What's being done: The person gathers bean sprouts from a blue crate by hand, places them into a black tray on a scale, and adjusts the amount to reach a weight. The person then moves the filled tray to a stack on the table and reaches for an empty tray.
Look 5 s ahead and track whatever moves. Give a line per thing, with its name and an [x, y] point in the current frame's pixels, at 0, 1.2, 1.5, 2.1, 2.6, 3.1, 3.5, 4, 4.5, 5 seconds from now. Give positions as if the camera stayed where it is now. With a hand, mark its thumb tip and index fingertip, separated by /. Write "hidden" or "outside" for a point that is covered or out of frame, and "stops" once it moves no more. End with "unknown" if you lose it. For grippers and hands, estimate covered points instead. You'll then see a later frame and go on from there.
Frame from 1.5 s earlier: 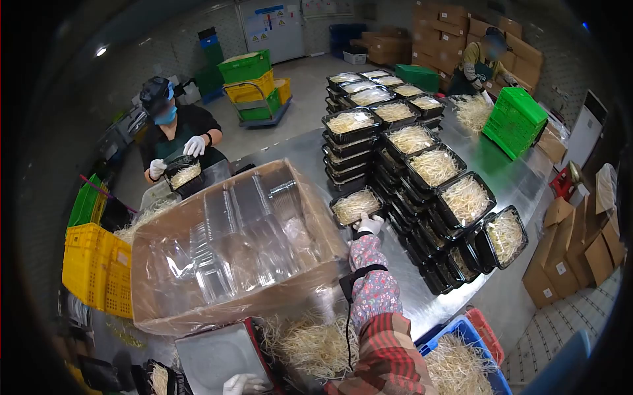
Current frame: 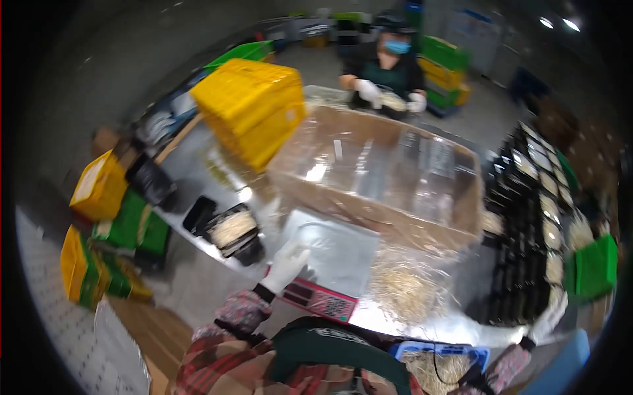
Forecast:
black tray of bean sprouts: [233, 228] [328, 252] [334, 255] [338, 249] stops
handful of bean sprouts: [408, 288] [408, 288] [408, 288] [408, 288] [412, 290] [419, 291] [403, 278] [410, 274] [335, 244] [346, 249]
left hand: [307, 253]/[305, 248] [307, 271]/[314, 263] [316, 276]/[324, 266] [377, 313]/[415, 292] [401, 295]/[404, 283] [400, 296]/[415, 283] [388, 311]/[396, 303] [322, 253]/[325, 232] [316, 233]/[317, 217] [334, 247]/[336, 226]
right hand: [555, 302]/[566, 293] [533, 307]/[540, 296] [578, 289]/[583, 274] [385, 327]/[415, 294] [411, 307]/[423, 294] [424, 300]/[438, 285] [395, 297]/[427, 271] [406, 283]/[423, 267] [349, 254]/[344, 228] [352, 266]/[361, 240]

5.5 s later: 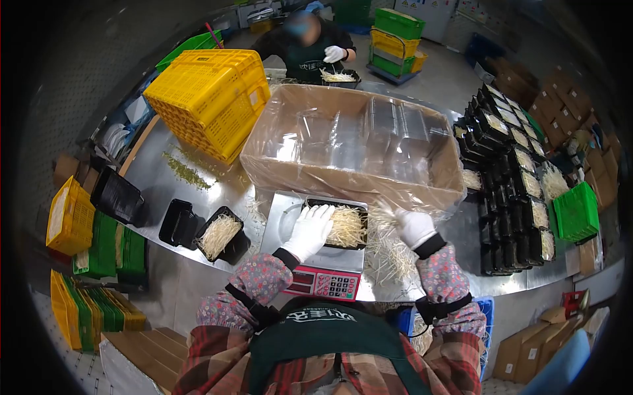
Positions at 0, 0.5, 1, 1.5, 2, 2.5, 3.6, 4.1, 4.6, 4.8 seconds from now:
clear plastic lid: hidden hidden hidden hidden hidden hidden [344, 171] [338, 222] [333, 227] [333, 230]
left hand: [330, 225]/[331, 208] [299, 200]/[282, 185] [341, 236]/[337, 206] [329, 230]/[328, 208] [324, 219]/[325, 202] [343, 229]/[344, 215] [284, 197]/[274, 177] [312, 219]/[307, 213] [306, 209]/[305, 204] [306, 213]/[305, 209]
right hand: [396, 222]/[398, 220] [379, 242]/[398, 203] [373, 229]/[376, 230] [355, 240]/[353, 207] [406, 238]/[410, 224] [327, 225]/[349, 201] [395, 160]/[397, 140] [368, 217]/[372, 205] [356, 212]/[356, 214] [355, 215]/[356, 215]

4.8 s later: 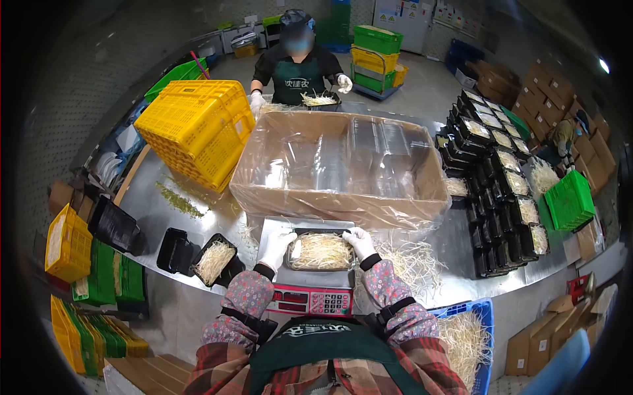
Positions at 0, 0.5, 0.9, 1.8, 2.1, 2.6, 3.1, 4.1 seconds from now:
black tray of bean sprouts: [320, 251] [319, 246] [310, 241] [388, 266] [470, 199] [458, 181] stops
black tray of bean sprouts: [215, 261] [215, 261] [215, 261] [215, 261] [215, 261] [215, 261] [215, 261] [216, 248]
clear plastic lid: [320, 250] [319, 245] [310, 240] [388, 265] [470, 198] [458, 180] stops
left hand: [295, 236]/[294, 232] [293, 264]/[292, 264] [302, 258]/[315, 271] [304, 234]/[287, 214] [374, 269]/[376, 248] [252, 253]/[240, 239] [219, 275]/[212, 264] [216, 268]/[218, 261]
right hand: [342, 234]/[343, 234] [346, 259]/[353, 256] [319, 227]/[329, 225] [401, 259]/[398, 259] [478, 208]/[476, 207] [456, 187]/[462, 193] [451, 224]/[451, 223] [432, 279]/[432, 273]

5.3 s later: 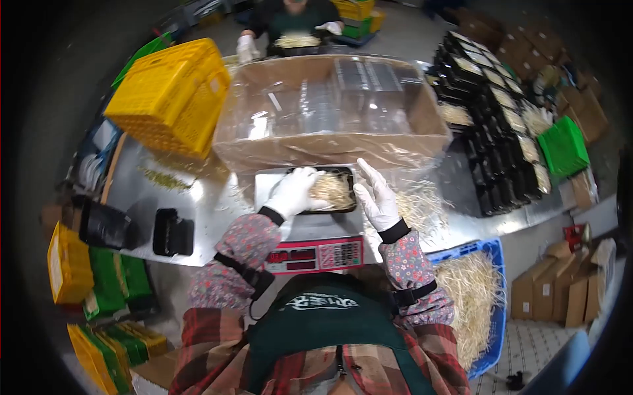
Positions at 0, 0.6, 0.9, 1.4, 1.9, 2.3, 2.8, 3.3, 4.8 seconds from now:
handful of bean sprouts: hidden hidden hidden [463, 308] [476, 229] [409, 184] [336, 178] [324, 185] hidden
left hand: [323, 204]/[320, 173] [390, 223]/[404, 198] [427, 271]/[444, 255] [412, 245]/[423, 230] [319, 186]/[320, 166] [310, 193]/[303, 169] [304, 184]/[298, 164] [312, 191]/[309, 172] [315, 192]/[309, 172]
right hand: [361, 188]/[368, 163] [470, 307]/[495, 305] [430, 316]/[462, 304] [438, 316]/[466, 303] [466, 246]/[475, 234] [413, 198]/[420, 186] [313, 195]/[308, 179] [341, 190]/[342, 188] [336, 199]/[327, 177]

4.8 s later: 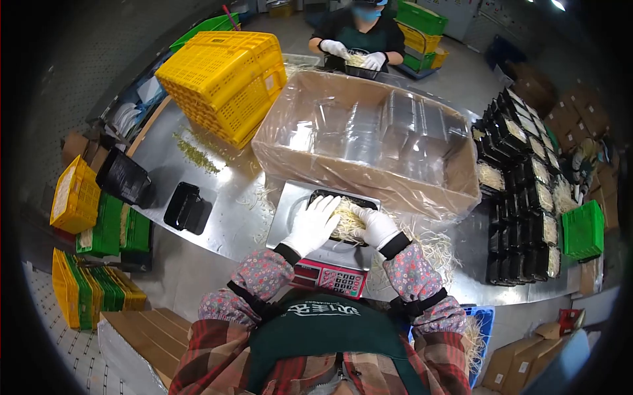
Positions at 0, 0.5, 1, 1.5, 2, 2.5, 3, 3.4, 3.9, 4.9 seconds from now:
left hand: [336, 219]/[337, 199] [331, 224]/[327, 193] [347, 233]/[353, 197] [330, 238]/[335, 188] [335, 234]/[336, 186] [323, 218]/[324, 186] [335, 227]/[338, 201] [334, 218]/[335, 197] [330, 220]/[333, 199] [340, 224]/[328, 182]
right hand: [354, 231]/[352, 208] [404, 225]/[407, 220] [359, 235]/[369, 225] [416, 238]/[419, 225] [378, 238]/[379, 234] [345, 226]/[360, 189] [382, 223]/[382, 215] [359, 229]/[364, 215] [417, 228]/[421, 225] [376, 246]/[386, 203]

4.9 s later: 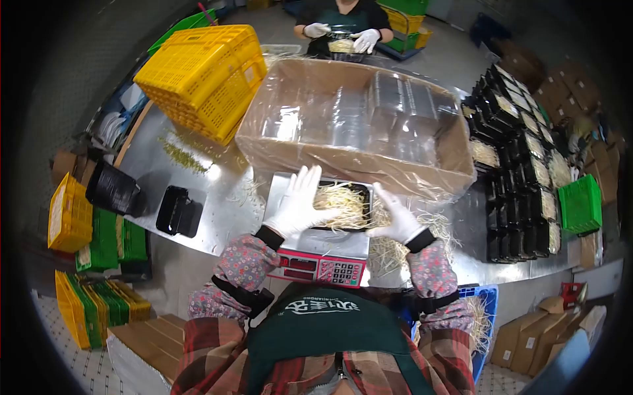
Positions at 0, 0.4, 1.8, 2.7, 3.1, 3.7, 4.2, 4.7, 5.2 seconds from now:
clear plastic lid: hidden hidden hidden hidden [352, 118] [361, 174] [333, 204] stops
left hand: [333, 213]/[316, 171] [353, 223]/[351, 193] [327, 217]/[313, 177] [352, 223]/[344, 187] [351, 221]/[344, 187] [292, 193]/[286, 168] [301, 186]/[297, 177] [305, 186]/[305, 185] [299, 213]/[300, 213]
right hand: [372, 234]/[378, 188] [381, 222]/[380, 215] [376, 232]/[387, 203] [353, 132]/[360, 110] [371, 128]/[372, 126] [411, 195]/[422, 150] [362, 187]/[366, 179] [357, 187]/[364, 192] [363, 218]/[370, 217]

